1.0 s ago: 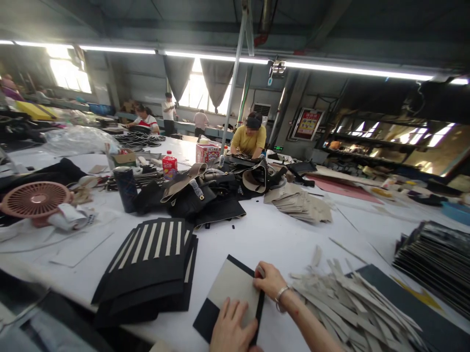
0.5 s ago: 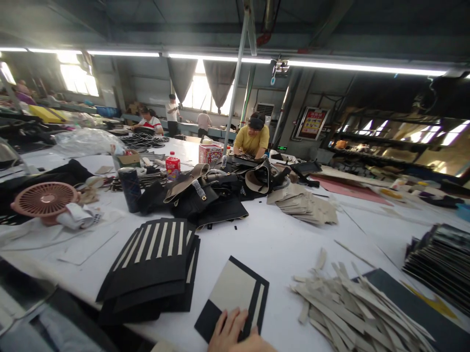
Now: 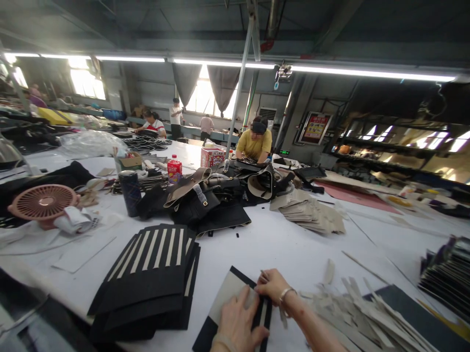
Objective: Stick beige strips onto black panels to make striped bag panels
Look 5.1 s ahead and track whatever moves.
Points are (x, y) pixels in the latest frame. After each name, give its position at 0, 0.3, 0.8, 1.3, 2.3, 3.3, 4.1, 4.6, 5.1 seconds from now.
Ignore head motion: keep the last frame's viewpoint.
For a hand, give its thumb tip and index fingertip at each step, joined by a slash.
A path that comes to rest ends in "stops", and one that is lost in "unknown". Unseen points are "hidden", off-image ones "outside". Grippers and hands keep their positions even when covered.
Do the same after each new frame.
beige spacer card: (232, 297) (231, 296) (230, 300) (229, 303) (226, 291) (228, 293) (224, 299) (222, 303) (227, 299)
bunch of beige strips: (264, 277) (257, 276) (256, 285) (250, 284) (238, 282) (250, 314) (230, 274) (235, 273) (248, 304)
beige strip: (253, 296) (252, 302) (249, 312) (249, 322) stops
left hand: (268, 335)/(259, 297) (268, 335)/(259, 298) outside/(257, 336) (238, 351)/(242, 333) (256, 326)/(251, 292) (238, 335)/(238, 304) (246, 316)/(242, 291) outside/(230, 326) unknown
right hand: (257, 290)/(260, 288) (256, 292)/(255, 290) (253, 299)/(255, 297) outside (243, 298)/(240, 294) (234, 315)/(238, 314) (234, 290)/(232, 285) (235, 283)/(236, 282) (231, 304)/(234, 306)

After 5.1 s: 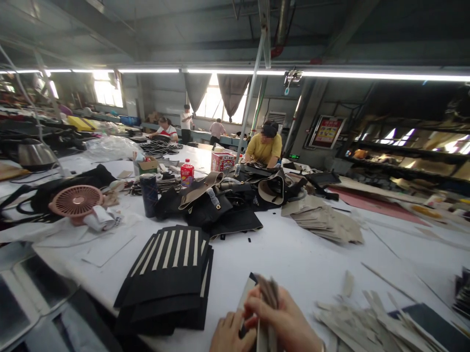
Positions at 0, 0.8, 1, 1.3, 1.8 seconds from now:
bunch of beige strips: (267, 308) hidden hidden hidden (258, 297)
right hand: (251, 306)/(253, 308) (271, 316)/(251, 285) (271, 318)/(251, 287) (272, 318)/(251, 287) (261, 306)/(249, 297)

